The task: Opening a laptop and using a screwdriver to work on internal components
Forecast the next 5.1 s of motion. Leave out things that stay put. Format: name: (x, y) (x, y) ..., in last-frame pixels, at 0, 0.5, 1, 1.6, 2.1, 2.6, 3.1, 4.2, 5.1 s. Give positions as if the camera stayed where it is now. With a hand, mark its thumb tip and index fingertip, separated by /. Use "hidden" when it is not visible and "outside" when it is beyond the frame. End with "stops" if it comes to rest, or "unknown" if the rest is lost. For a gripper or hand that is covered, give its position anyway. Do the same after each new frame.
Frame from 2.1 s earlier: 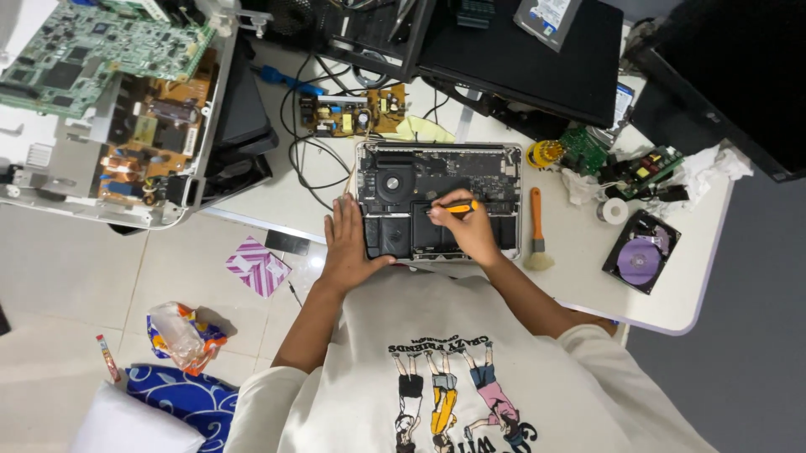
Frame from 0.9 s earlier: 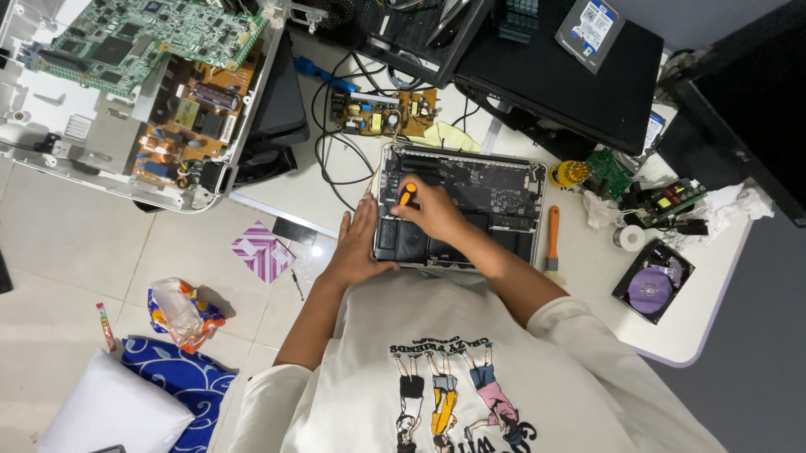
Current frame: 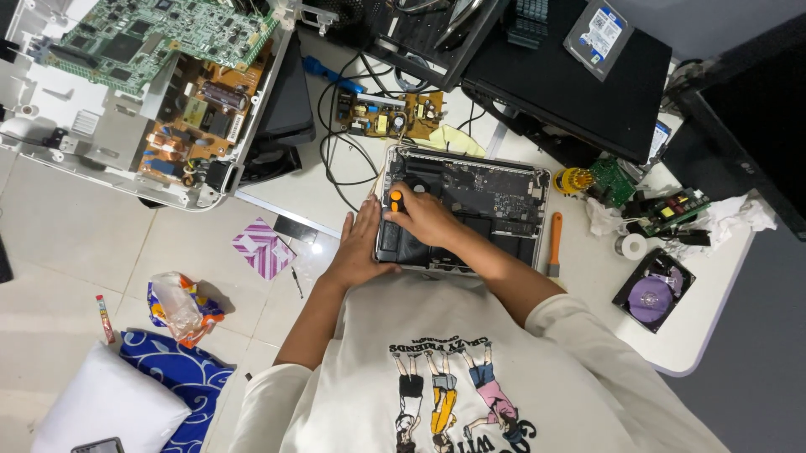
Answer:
orange and black screwdriver: (395, 201) (410, 208) (413, 204) (423, 211) (415, 203) (418, 211) (414, 216) (408, 192) (412, 190)
right hand: (392, 215)/(391, 195) (398, 222)/(399, 207) (400, 218)/(402, 204) (406, 223)/(404, 213) (400, 217)/(402, 207) (404, 220)/(402, 209) (404, 222)/(401, 214) (399, 208)/(401, 206) (400, 199)/(403, 200)

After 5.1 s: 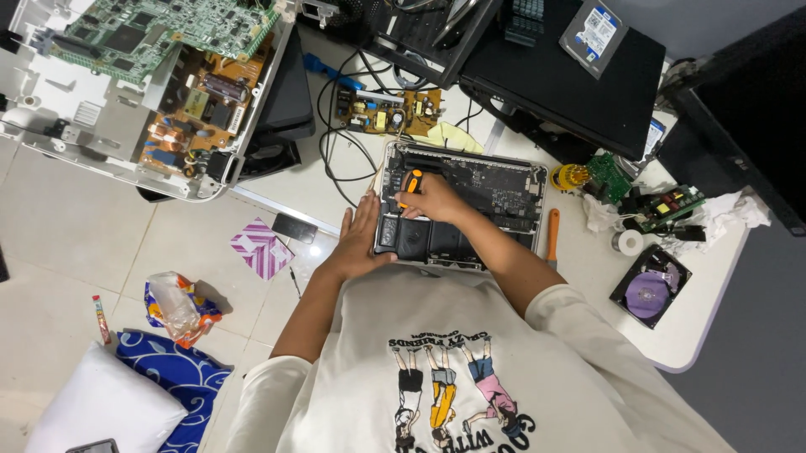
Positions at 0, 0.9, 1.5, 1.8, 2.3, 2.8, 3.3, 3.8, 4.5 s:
left hand: (398, 258)/(378, 197) (398, 257)/(378, 197) (398, 257)/(378, 197) (397, 257)/(378, 196) (397, 256)/(376, 195) (397, 257)/(377, 197) (398, 231)/(376, 193) (401, 230)/(362, 191) (392, 218)/(365, 194)

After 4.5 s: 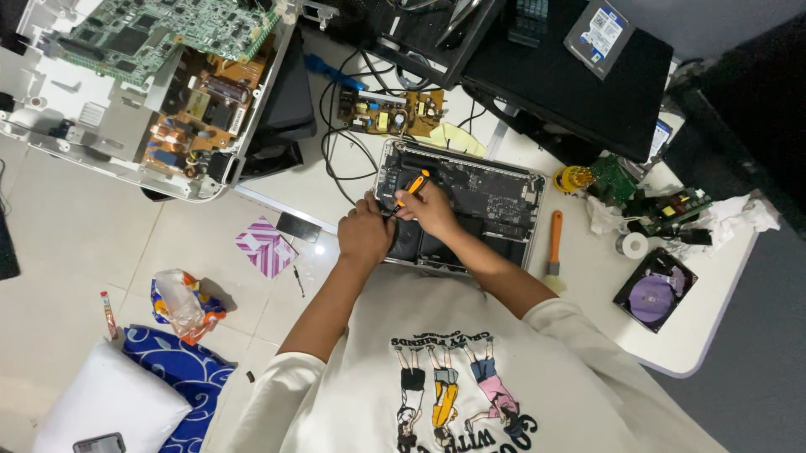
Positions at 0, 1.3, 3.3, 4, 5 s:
orange and black screwdriver: (414, 187) (449, 199) (445, 211) (456, 219) (500, 243)
silver laptop with exposed internals: (458, 208) (456, 208) (454, 206) (440, 213) (447, 214)
right hand: (398, 194)/(403, 194) (430, 202)/(434, 195) (440, 219)/(442, 205) (446, 224)/(446, 211) (519, 208)/(524, 199)

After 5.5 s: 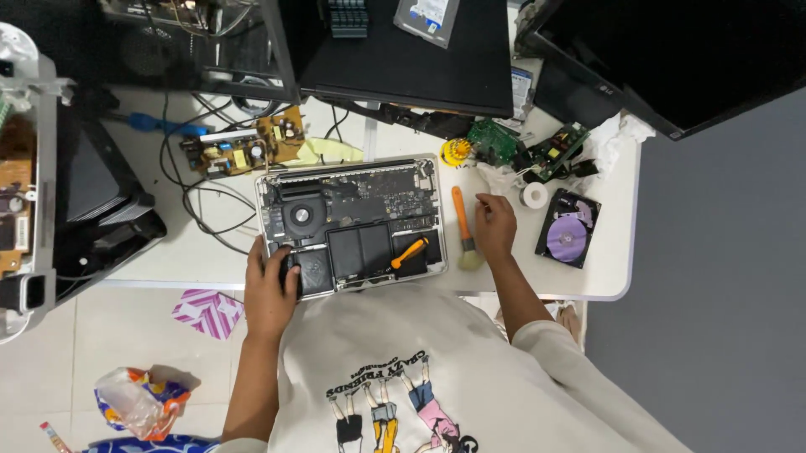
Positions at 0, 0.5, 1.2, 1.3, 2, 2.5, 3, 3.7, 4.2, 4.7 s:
orange and black screwdriver: (409, 253) (409, 253) (409, 259) (405, 254) (398, 217) (422, 206) (433, 189) (458, 223) (393, 290) (430, 308)
silver laptop with exposed internals: (351, 226) (352, 226) (352, 226) (350, 228) (356, 226) (360, 226) (353, 229) (344, 232) (351, 245) (369, 268)
left hand: (299, 268)/(290, 247) (298, 267)/(290, 247) (296, 267)/(288, 247) (294, 269)/(281, 246) (297, 283)/(273, 260) (293, 274)/(272, 256) (336, 231)/(332, 222) (260, 277)/(258, 278) (262, 287)/(255, 257) (276, 292)/(263, 265)
right hand: (477, 205)/(475, 197) (479, 195)/(477, 187) (416, 263)/(411, 246) (412, 254)/(408, 242) (412, 225)/(411, 209) (426, 210)/(431, 200) (443, 190)/(446, 188) (456, 210)/(455, 207) (401, 294)/(384, 265) (433, 287)/(420, 275)

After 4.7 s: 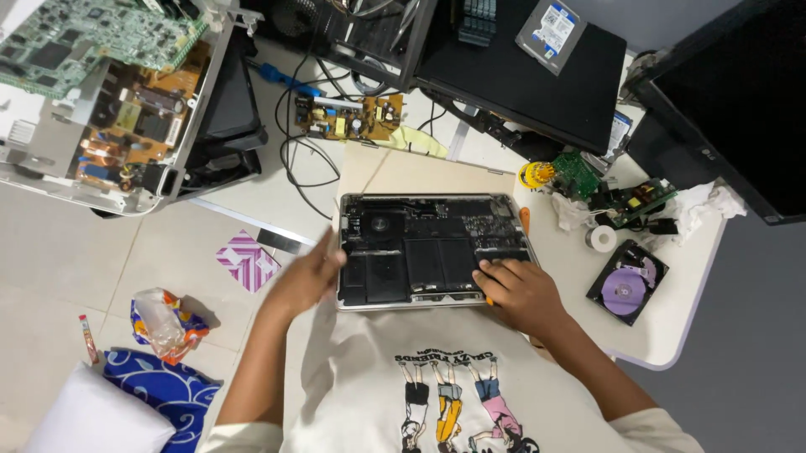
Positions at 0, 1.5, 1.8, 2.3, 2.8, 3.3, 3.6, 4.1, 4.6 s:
orange and black screwdriver: (489, 298) (513, 278) (480, 297) (450, 261) (453, 254) (447, 217) (460, 202) (450, 191) (445, 205)
silver laptop with exposed internals: (435, 250) (421, 232) (422, 231) (415, 214) (410, 202) (403, 196) stops
left hand: (342, 254)/(333, 229) (318, 213)/(356, 257) (329, 208)/(337, 221) (344, 208)/(330, 214) (459, 359)/(473, 354) (460, 252)/(485, 226) (455, 209)/(476, 170) (407, 202)/(408, 186) (405, 220)/(410, 209)
right hand: (483, 288)/(474, 273) (493, 265)/(496, 254) (466, 274)/(464, 274) (438, 266)/(442, 264) (449, 256)/(446, 246) (438, 213)/(436, 207) (461, 191)/(454, 193) (468, 179)/(462, 179) (450, 190)/(449, 191)

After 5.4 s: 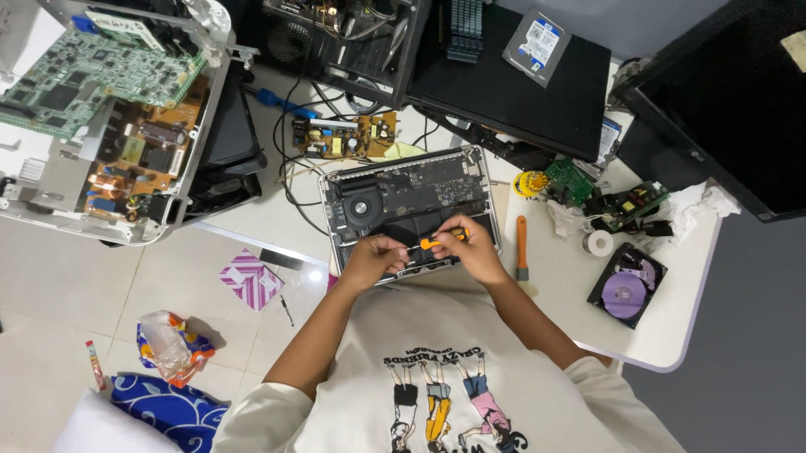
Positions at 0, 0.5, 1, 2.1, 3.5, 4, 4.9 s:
orange and black screwdriver: (440, 239) (459, 218) (466, 211) (470, 211) stops
left hand: (402, 252)/(405, 249) (413, 263)/(408, 244) (401, 257)/(393, 223) (402, 242)/(402, 210) (385, 238)/(362, 207) (379, 230)/(364, 201) (380, 226)/(356, 201)
right hand: (442, 234)/(444, 227) (467, 211)/(468, 204) (468, 207)/(474, 198) (492, 204)/(487, 197) stops

